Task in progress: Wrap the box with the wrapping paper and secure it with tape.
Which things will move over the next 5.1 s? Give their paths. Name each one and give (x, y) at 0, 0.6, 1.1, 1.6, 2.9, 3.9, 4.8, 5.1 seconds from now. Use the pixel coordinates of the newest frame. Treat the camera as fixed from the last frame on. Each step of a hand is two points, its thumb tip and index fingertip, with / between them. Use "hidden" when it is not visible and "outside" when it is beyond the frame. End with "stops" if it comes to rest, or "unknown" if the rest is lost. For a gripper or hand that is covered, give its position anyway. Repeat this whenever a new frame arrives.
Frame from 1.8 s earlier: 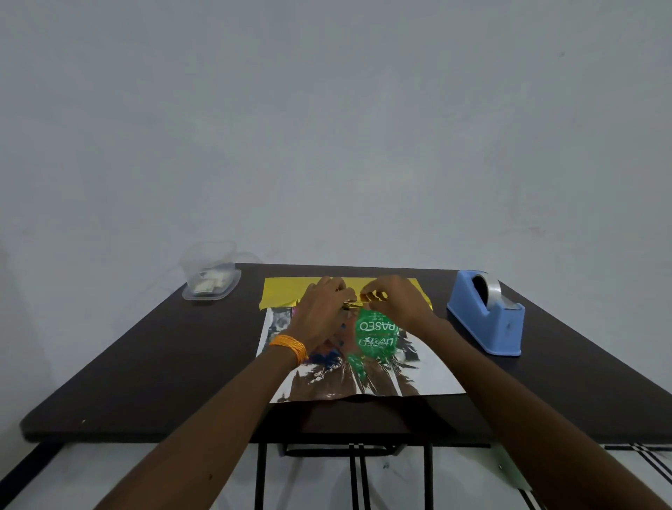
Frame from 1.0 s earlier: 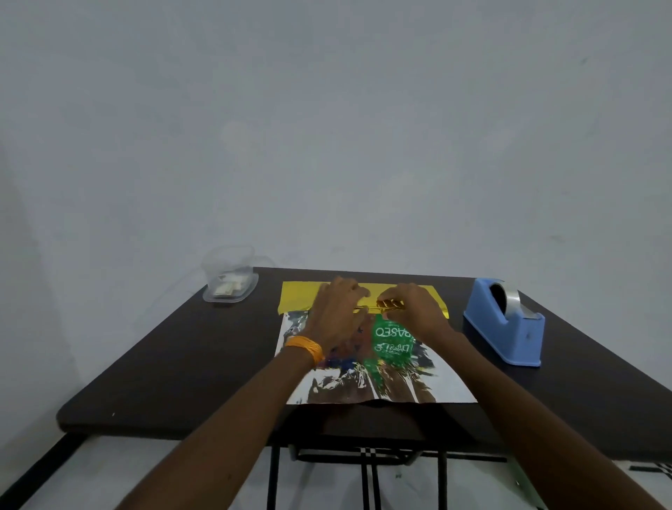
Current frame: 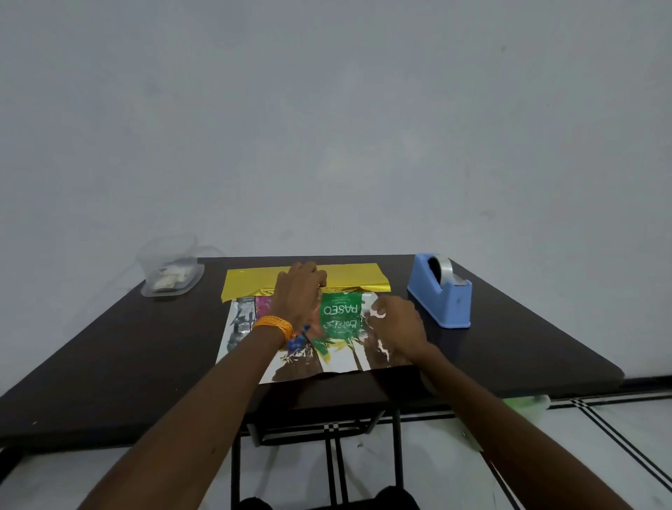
blue tape dispenser: (440, 291) (435, 288) (425, 291) (420, 295) stops
piece of clear tape: hidden hidden hidden hidden hidden (433, 318) (327, 260) (326, 262)
left hand: (316, 289)/(324, 282) (316, 292)/(321, 282) (317, 292)/(321, 282) (316, 291)/(322, 281) (314, 292)/(322, 282) (315, 290)/(322, 281) (314, 288)/(319, 277) (290, 293)/(294, 283)
right hand: (372, 318)/(374, 311) (443, 288)/(462, 277) (411, 292)/(433, 301) (433, 284)/(444, 281) (428, 295)/(439, 300) (432, 318)/(442, 328) (330, 293)/(330, 263) (325, 290)/(330, 267)

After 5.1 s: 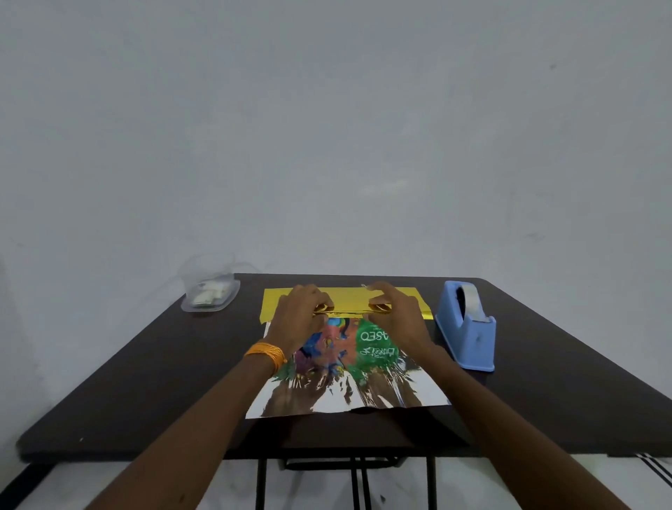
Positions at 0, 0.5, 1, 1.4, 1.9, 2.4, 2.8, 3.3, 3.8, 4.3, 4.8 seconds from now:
piece of clear tape: (364, 285) (342, 323) (343, 320) (343, 317) hidden hidden hidden hidden hidden hidden hidden
left hand: (327, 316)/(331, 306) (325, 316)/(331, 307) (324, 315)/(331, 307) (323, 316)/(330, 308) (323, 314)/(329, 307) (323, 313)/(329, 307) (322, 320)/(328, 307) (439, 330)/(427, 320) (476, 340)/(457, 336) stops
right hand: (363, 315)/(368, 291) (346, 329)/(344, 329) (345, 318)/(345, 324) (348, 315)/(354, 330) (351, 326)/(363, 339) (351, 320)/(371, 340) (368, 344)/(388, 351) (475, 306)/(496, 325) (468, 310)/(480, 317) (480, 312)/(483, 325) (486, 341)/(500, 353)

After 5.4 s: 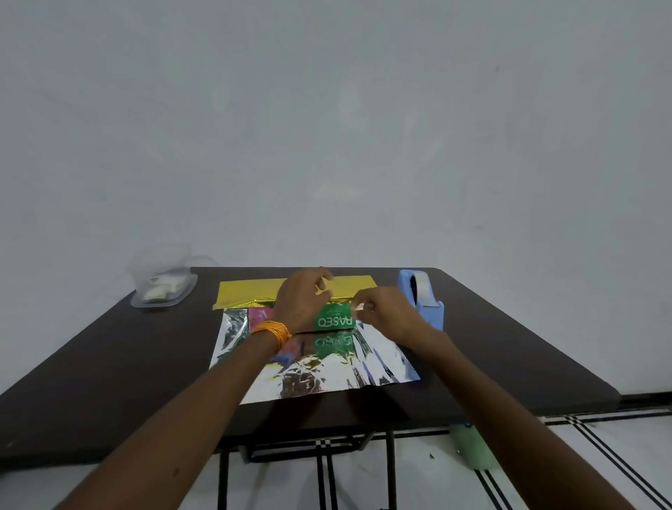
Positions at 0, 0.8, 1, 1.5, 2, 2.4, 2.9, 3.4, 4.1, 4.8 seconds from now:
piece of clear tape: (354, 308) (328, 270) (330, 267) (358, 267) hidden hidden hidden hidden hidden hidden
left hand: (331, 292)/(331, 281) (324, 301)/(317, 290) (323, 302)/(317, 291) (323, 302)/(316, 293) (321, 303)/(313, 296) (324, 301)/(318, 287) (426, 321)/(406, 320) (426, 322)/(408, 318) (423, 322)/(409, 319) (303, 291)/(309, 286)
right hand: (357, 313)/(347, 303) (337, 310)/(328, 267) (337, 304)/(332, 262) (344, 308)/(359, 267) (350, 309)/(370, 275) (414, 286)/(422, 289) (424, 301)/(428, 306) (425, 290)/(429, 299) (430, 313)/(436, 330) (357, 299)/(354, 306)

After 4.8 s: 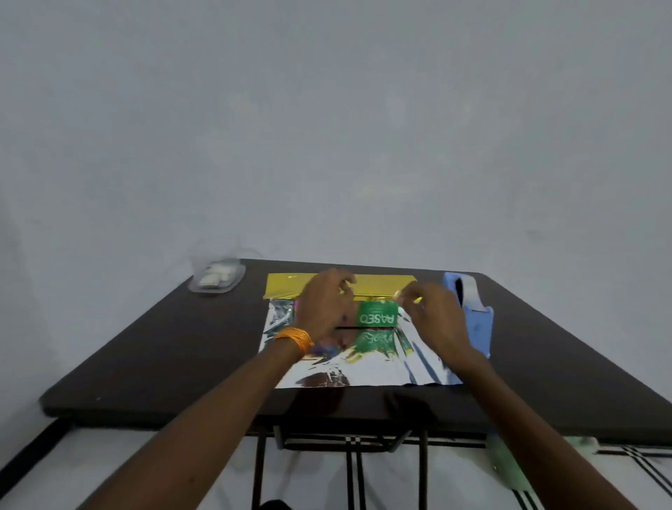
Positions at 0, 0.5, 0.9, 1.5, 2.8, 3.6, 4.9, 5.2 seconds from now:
gold foil wrapping paper: (353, 338) (339, 336) (335, 337) (336, 337) (340, 333) (339, 333) (330, 323) (335, 322)
colorful Paseo tissue box: (355, 314) (355, 314) (355, 314) (355, 314) (337, 314) (338, 316) hidden hidden
piece of clear tape: (400, 297) (303, 269) (299, 267) (296, 268) (321, 274) hidden hidden hidden
left hand: (347, 287)/(353, 282) (299, 294)/(297, 289) (296, 301)/(296, 292) (297, 301)/(296, 292) (298, 310)/(296, 292) (338, 279)/(323, 281) (312, 254)/(303, 257) (327, 287)/(311, 288)
right hand: (401, 297)/(397, 304) (312, 308)/(303, 267) (306, 299)/(301, 264) (297, 295)/(298, 260) (332, 312)/(323, 283) (349, 290)/(358, 292) (341, 329)/(324, 278) (339, 329)/(324, 277)

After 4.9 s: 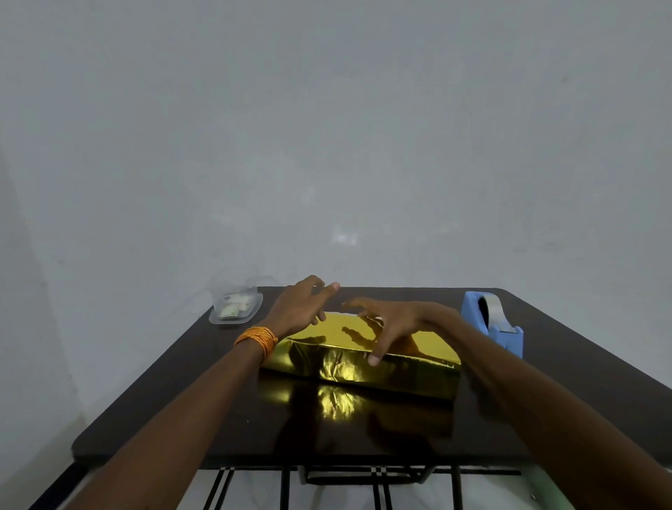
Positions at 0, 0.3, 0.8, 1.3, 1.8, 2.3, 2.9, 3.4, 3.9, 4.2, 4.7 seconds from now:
gold foil wrapping paper: (359, 354) (364, 353) (362, 355) (364, 364) (362, 350) (360, 337) (360, 356) (357, 356) (361, 348) (360, 344) (359, 341)
left hand: (335, 283)/(326, 286) (351, 314)/(335, 316) (325, 294)/(320, 302) (311, 324)/(306, 310) (306, 306)/(300, 295) (291, 299)/(295, 288) (247, 337)/(267, 343) (359, 367)/(352, 328) (362, 352)/(357, 332) (357, 324)/(359, 320) (358, 327)/(356, 328)
right hand: (369, 358)/(347, 306) (367, 359)/(348, 304) (372, 311)/(372, 300) (388, 324)/(375, 311) (387, 302)/(386, 300) (409, 306)/(407, 300) (443, 334)/(425, 339) (367, 362)/(366, 338) (366, 349)/(367, 336) stops

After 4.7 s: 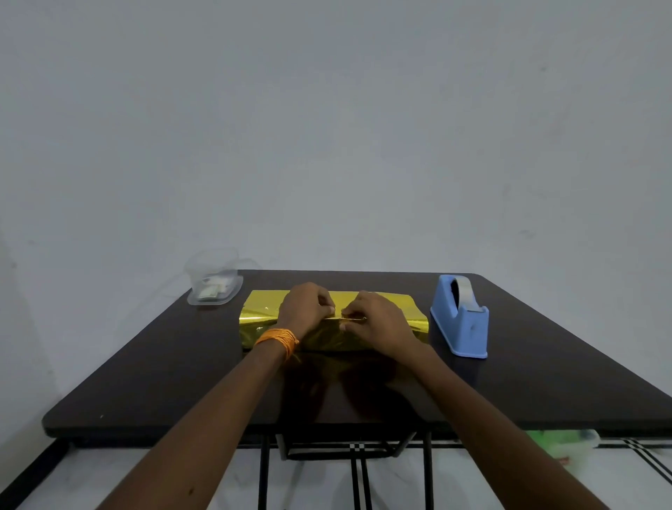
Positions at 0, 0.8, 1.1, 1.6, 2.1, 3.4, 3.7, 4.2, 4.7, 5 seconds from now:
blue tape dispenser: (460, 317) (457, 314) (447, 313) stops
piece of clear tape: hidden hidden hidden hidden hidden (456, 312) (378, 286) (334, 281) (340, 285) (354, 274)
left hand: (334, 305)/(332, 306) (335, 307)/(332, 308) (336, 307)/(333, 309) (336, 306)/(333, 307) (336, 306)/(332, 307) (336, 307)/(334, 310) (338, 311)/(334, 311) (331, 304)/(334, 302) (316, 303)/(314, 300) (315, 304)/(314, 300)
right hand: (340, 322)/(341, 311) (449, 309)/(469, 323) (439, 309)/(465, 323) (453, 295)/(456, 298) (457, 300)/(460, 306) (460, 314)/(462, 323) (380, 297)/(382, 295) (345, 333)/(337, 282) (346, 329)/(344, 286) (357, 279)/(357, 277)

